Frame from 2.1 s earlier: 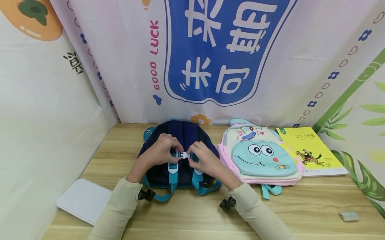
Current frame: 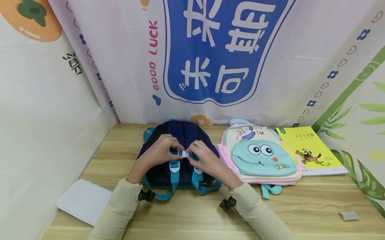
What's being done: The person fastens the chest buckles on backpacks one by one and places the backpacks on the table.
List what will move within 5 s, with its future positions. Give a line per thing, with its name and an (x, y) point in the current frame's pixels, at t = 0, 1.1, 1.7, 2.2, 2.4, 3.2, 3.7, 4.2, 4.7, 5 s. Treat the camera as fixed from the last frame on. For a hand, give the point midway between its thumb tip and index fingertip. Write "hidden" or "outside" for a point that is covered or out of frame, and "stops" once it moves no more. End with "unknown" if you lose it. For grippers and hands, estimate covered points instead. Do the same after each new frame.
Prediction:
left hand: (178, 155) (176, 159) (176, 161) (179, 157) (183, 152) (212, 149) (229, 160) (230, 164) (229, 167) (229, 168)
right hand: (182, 155) (181, 159) (180, 161) (183, 157) (187, 152) (235, 140) (265, 148) (280, 158) (284, 162) (284, 164)

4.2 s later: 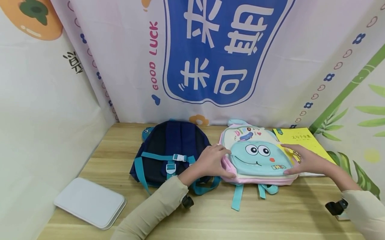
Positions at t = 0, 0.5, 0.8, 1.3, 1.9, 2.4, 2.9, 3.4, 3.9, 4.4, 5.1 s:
pink and mint dinosaur backpack: (257, 155) (257, 156) (257, 155) (257, 155) (257, 155) (257, 155) (258, 154) (259, 151) (259, 149) (259, 147) (258, 143)
left hand: (227, 164) (227, 167) (227, 168) (226, 169) (227, 167) (227, 167) (228, 167) (226, 166) (227, 167) (229, 168) (235, 169)
right hand: (277, 159) (281, 162) (281, 165) (280, 163) (280, 164) (279, 165) (282, 159) (284, 146) (282, 138) (277, 132) (267, 124)

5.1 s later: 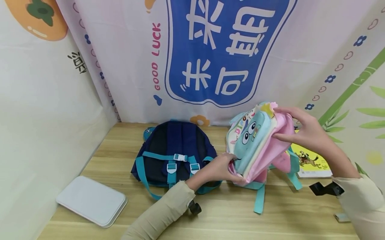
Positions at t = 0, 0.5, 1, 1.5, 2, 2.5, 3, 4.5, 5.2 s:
pink and mint dinosaur backpack: (259, 144) (253, 142) (250, 142) (246, 142) (244, 141) (238, 142) (235, 143) (225, 144) (220, 147)
left hand: (236, 169) (233, 171) (236, 170) (239, 170) (227, 142) (220, 117) (221, 117) (201, 118) (194, 128)
right hand: (268, 124) (251, 122) (243, 120) (234, 120) (231, 118) (224, 120) (226, 122) (245, 157) (238, 168)

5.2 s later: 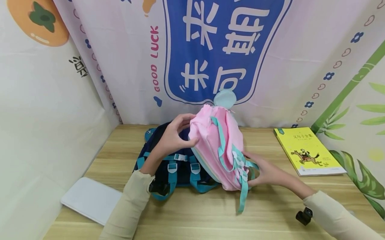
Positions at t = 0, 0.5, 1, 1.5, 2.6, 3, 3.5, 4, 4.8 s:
pink and mint dinosaur backpack: (219, 146) (218, 147) (217, 149) (222, 150) (237, 152) (242, 151) (246, 152) stops
left hand: (192, 128) (189, 130) (187, 132) (191, 138) (207, 145) (211, 148) (215, 155) (215, 162) (213, 165)
right hand: (237, 167) (237, 169) (239, 169) (245, 169) (261, 168) (266, 166) (272, 164) (274, 163) (274, 160)

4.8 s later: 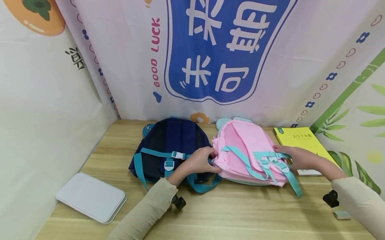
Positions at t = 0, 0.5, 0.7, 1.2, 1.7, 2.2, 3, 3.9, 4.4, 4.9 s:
left hand: (214, 164) (215, 165) (215, 163) (223, 151) (249, 153) (256, 158) (263, 158) stops
right hand: (274, 160) (274, 158) (275, 158) (276, 158) (275, 159) (277, 161) (277, 157) (273, 151) (273, 149) (269, 151)

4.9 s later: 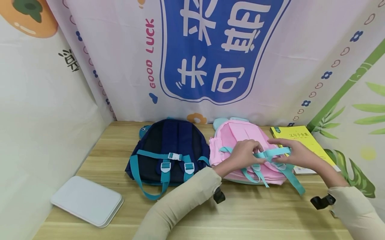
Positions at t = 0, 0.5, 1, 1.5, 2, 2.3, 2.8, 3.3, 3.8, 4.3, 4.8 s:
left hand: (258, 157) (255, 157) (255, 157) (246, 155) (242, 157) (241, 157) (240, 156) (242, 152) (242, 148) stops
right hand: (265, 150) (257, 156) (254, 159) (253, 160) (253, 160) (254, 160) (255, 158) (258, 152) (258, 148) (255, 150) (253, 150)

